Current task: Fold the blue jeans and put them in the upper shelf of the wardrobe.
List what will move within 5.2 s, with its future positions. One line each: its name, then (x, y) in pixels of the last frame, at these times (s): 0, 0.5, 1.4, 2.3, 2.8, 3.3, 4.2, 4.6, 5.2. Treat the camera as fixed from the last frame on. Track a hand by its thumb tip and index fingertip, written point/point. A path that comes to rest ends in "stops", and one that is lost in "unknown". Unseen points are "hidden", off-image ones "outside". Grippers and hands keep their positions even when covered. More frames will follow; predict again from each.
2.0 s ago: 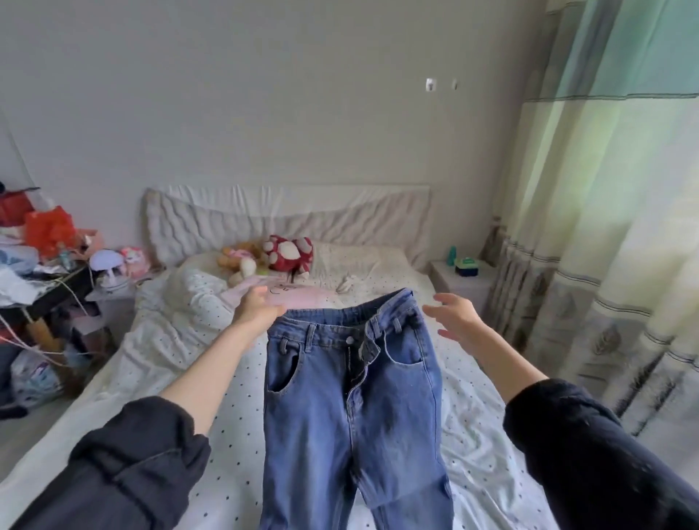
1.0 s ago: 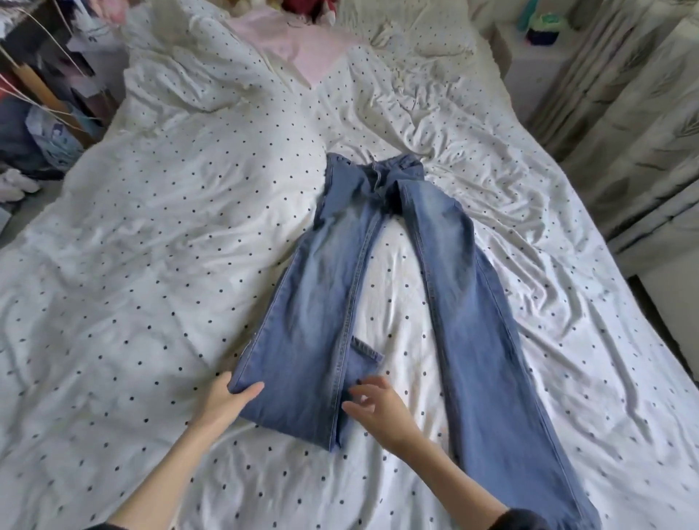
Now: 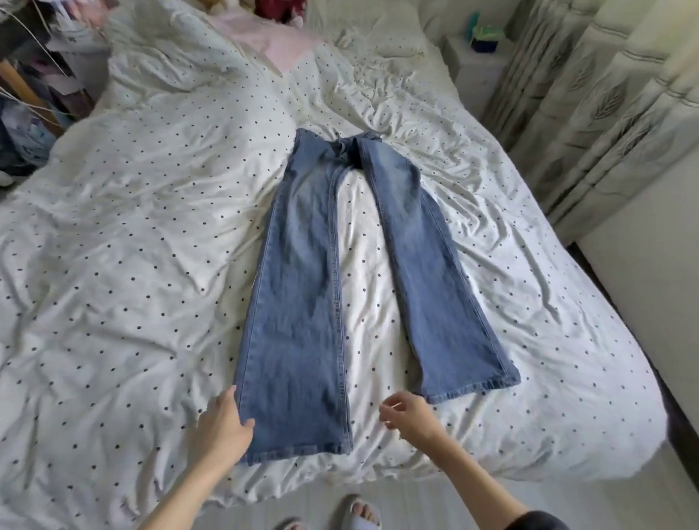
blue jeans: (306, 268) (420, 257) (435, 279) (303, 277) (418, 255) (416, 258) (413, 264) (410, 257) (397, 208)
left hand: (250, 415)/(232, 384) (421, 364)/(401, 351) (438, 436)/(430, 431) (244, 398)/(238, 396) (399, 347)/(383, 313) (460, 342)/(444, 307) (484, 362)/(466, 341) (387, 277)/(394, 273) (353, 172)/(340, 186)
right hand: (378, 408)/(381, 412) (500, 357)/(511, 351) (528, 420)/(543, 425) (315, 393)/(308, 372) (432, 350)/(419, 360) (483, 395)/(480, 373) (495, 412)/(511, 423) (454, 298)/(457, 303) (371, 217)/(381, 215)

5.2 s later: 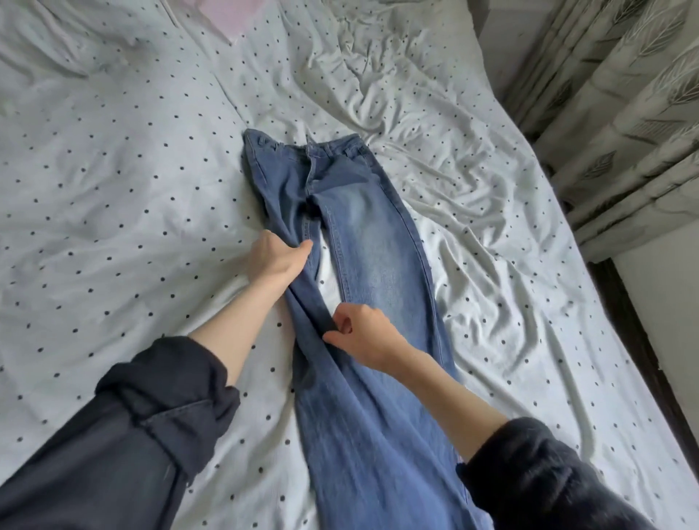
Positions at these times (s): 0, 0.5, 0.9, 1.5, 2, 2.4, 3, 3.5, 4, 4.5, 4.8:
blue jeans: (371, 301) (385, 290) (393, 312) (400, 337) (401, 369) (402, 370) (416, 387) (399, 372) (398, 364) (378, 281) (371, 259)
left hand: (306, 239)/(288, 256) (389, 184)/(390, 186) (413, 252)/(416, 240) (430, 395)/(426, 356) (430, 487)/(414, 444) (396, 499)/(379, 448) outside outside (349, 405)/(336, 373) (350, 207)/(337, 184) (343, 188)/(326, 176)
right hand: (326, 332)/(339, 332) (420, 285)/(438, 291) (426, 320)/(427, 340) (451, 454)/(461, 459) (472, 525)/outside outside outside outside (469, 409)/(468, 393) (412, 202)/(407, 208) (363, 158)/(371, 173)

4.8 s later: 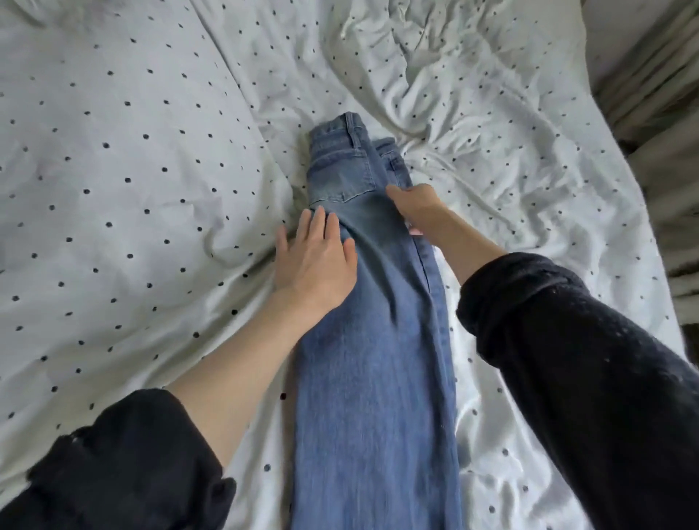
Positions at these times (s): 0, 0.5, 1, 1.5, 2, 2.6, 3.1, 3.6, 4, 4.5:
blue jeans: (371, 333) (376, 303) (388, 304) (381, 379) outside outside outside (384, 503) (378, 440) outside
left hand: (344, 235)/(326, 209) (358, 253)/(338, 219) (407, 289)/(404, 251) (399, 423)/(395, 378) outside outside outside outside outside outside
right hand: (386, 183)/(394, 206) (407, 186)/(410, 186) (413, 226)/(429, 228) (430, 359)/(437, 359) outside outside outside outside outside outside

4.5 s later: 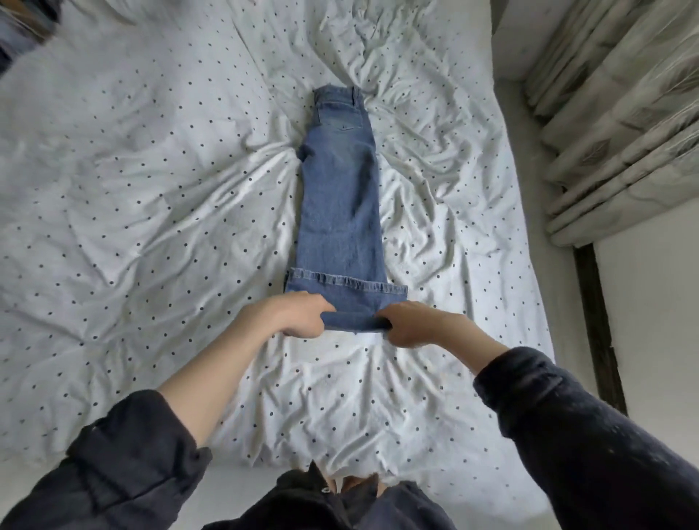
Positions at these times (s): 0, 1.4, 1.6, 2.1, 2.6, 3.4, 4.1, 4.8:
blue jeans: (341, 213) (344, 183) (349, 226) (337, 337) (343, 320) (352, 280) (359, 255) (358, 233)
left hand: (304, 316)/(318, 329) (334, 254)/(353, 221) (315, 354)/(338, 303) (306, 473)/(336, 426) (299, 397)/(322, 377) (314, 372)/(330, 347) (341, 285)/(353, 265) (338, 296)/(354, 230)
right hand: (392, 328)/(378, 329) (379, 282)/(375, 251) (390, 327)/(381, 299) (363, 497)/(358, 448) (369, 407)/(372, 385) (351, 421)/(360, 360) (394, 317)/(400, 288) (370, 245)/(374, 234)

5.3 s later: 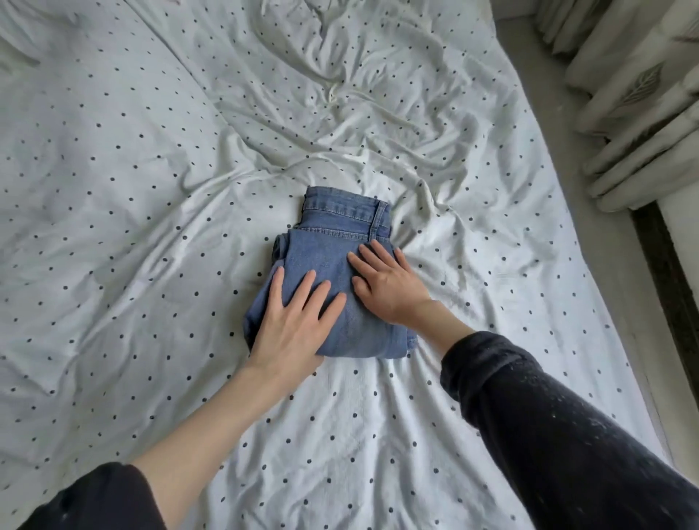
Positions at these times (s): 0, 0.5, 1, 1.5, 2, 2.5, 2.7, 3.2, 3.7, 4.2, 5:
blue jeans: (333, 273) (360, 211) (337, 163) (338, 195) (347, 206) (347, 191) (347, 191) (345, 192) (462, 218) hidden hidden
left hand: (303, 361)/(325, 299) (343, 206)/(344, 156) (304, 131)/(305, 112) (331, 184)/(319, 175) (339, 192)/(333, 184) (318, 154)/(296, 178) (315, 174)/(312, 180) (298, 184)/(300, 184) (369, 208)/(376, 185) unknown
right hand: (353, 275)/(349, 248) (378, 224)/(387, 177) (370, 133)/(392, 125) (357, 172)/(361, 147) (362, 187)/(366, 175) (376, 176)/(389, 188) (372, 179)/(382, 203) (382, 191)/(386, 204) (579, 277)/(548, 273) unknown

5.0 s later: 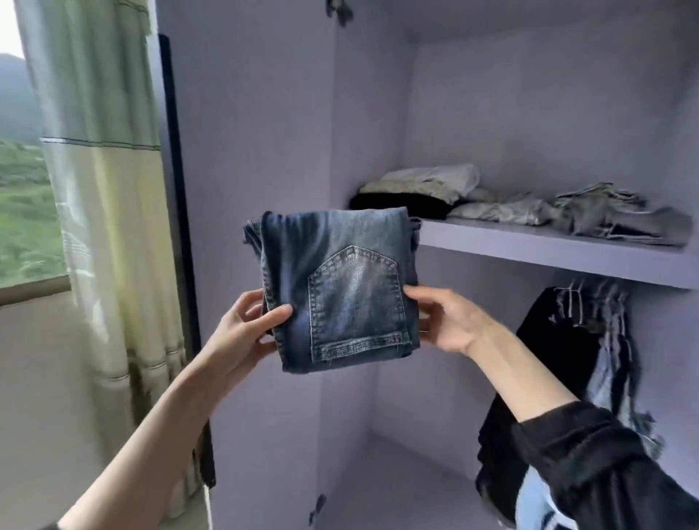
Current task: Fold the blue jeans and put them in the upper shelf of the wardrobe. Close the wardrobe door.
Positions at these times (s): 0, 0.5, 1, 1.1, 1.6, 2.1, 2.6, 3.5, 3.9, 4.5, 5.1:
blue jeans: (341, 287) (462, 185) (522, 146) (514, 170) (504, 205) (505, 189) (498, 193) stops
wardrobe door with long black handle: (238, 257) (238, 257) (238, 257) (238, 257) (238, 257) (238, 257) (238, 257) (191, 223) (199, 219) (346, 223) (385, 208)
left hand: (289, 309)/(282, 294) (423, 191)/(421, 185) (496, 146)/(492, 151) (493, 164)/(487, 170) (506, 178)/(502, 186) (486, 177)/(492, 163) (414, 260)/(425, 249) (194, 241)/(189, 210) (219, 251)/(210, 217) (387, 274)/(402, 245) (418, 271)/(442, 240)
right hand: (399, 293)/(394, 295) (513, 191)/(510, 194) (554, 148)/(552, 154) (543, 170)/(539, 178) (517, 179)/(513, 190) (533, 177)/(534, 172) (465, 277)/(470, 265) (192, 288)/(216, 264) (221, 292)/(235, 276) (405, 306)/(413, 300) (460, 283)/(465, 278)

